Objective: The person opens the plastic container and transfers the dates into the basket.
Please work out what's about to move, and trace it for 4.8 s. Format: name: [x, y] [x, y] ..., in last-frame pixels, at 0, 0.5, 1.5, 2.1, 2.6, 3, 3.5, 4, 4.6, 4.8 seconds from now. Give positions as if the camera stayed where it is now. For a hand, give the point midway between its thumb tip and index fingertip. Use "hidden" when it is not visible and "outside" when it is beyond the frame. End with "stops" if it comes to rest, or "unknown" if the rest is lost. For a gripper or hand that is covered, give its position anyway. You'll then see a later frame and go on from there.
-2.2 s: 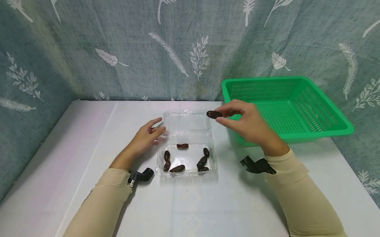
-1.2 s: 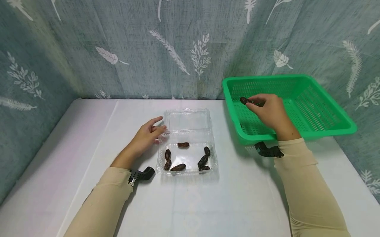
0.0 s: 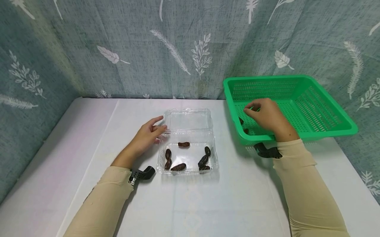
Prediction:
dark brown date: [203, 161] [203, 161] [203, 161] [203, 161] [201, 162] [202, 160] [204, 154] [207, 147] [214, 135] [222, 125]
right hand: [239, 110] [222, 112] [193, 154] [196, 156] [196, 160] [195, 159] [197, 153] [200, 148] [209, 135] [217, 126]

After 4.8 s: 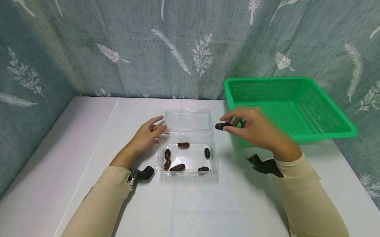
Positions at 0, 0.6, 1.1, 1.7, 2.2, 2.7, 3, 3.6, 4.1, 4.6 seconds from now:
dark brown date: [223, 126] [241, 108] [247, 119] [248, 128] stops
right hand: [218, 127] [236, 109] [242, 117] [240, 124] [234, 109] [207, 130] [199, 140] [195, 150] [198, 152] [200, 155]

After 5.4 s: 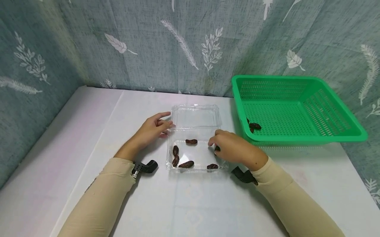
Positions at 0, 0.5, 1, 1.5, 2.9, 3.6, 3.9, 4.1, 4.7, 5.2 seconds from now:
dark brown date: [217, 150] [217, 149] [217, 140] [231, 117] [257, 125] [259, 132] stops
left hand: [167, 117] [166, 117] [165, 131] [167, 135] [168, 132] [167, 131] stops
right hand: [208, 149] [209, 152] [208, 143] [224, 119] [250, 118] [242, 104] [225, 115] [214, 125] [203, 144] [203, 151]

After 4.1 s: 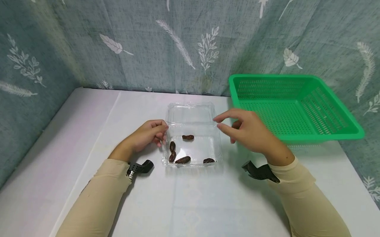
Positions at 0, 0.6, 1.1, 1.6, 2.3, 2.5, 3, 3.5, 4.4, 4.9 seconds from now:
dark brown date: [208, 161] [208, 161] [208, 161] [208, 161] [208, 159] [208, 159] [205, 160] [204, 161] [210, 139] [230, 110]
right hand: [211, 125] [200, 145] [201, 151] [202, 156] [204, 157] [204, 158] [203, 159] [201, 162] [206, 142] [224, 110]

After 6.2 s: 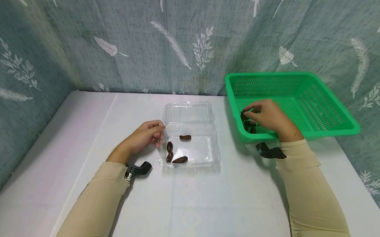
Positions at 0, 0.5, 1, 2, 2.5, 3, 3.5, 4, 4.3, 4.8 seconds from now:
right hand: [238, 113] [237, 115] [235, 114] [235, 97] [217, 112] [184, 128] [182, 132] [180, 135] [180, 138] [181, 143]

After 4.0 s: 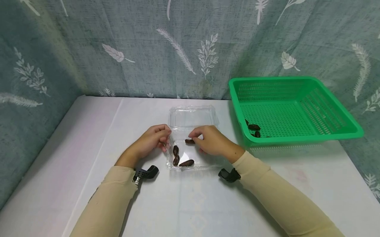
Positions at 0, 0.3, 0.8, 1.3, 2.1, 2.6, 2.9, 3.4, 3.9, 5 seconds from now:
reddish brown date: [191, 142] [191, 143] [192, 145] [192, 142] [213, 133] [234, 123] [245, 117] [254, 112] [254, 118] [254, 131]
right hand: [186, 139] [186, 142] [186, 147] [186, 144] [207, 135] [228, 124] [238, 118] [247, 114] [248, 119] [247, 124]

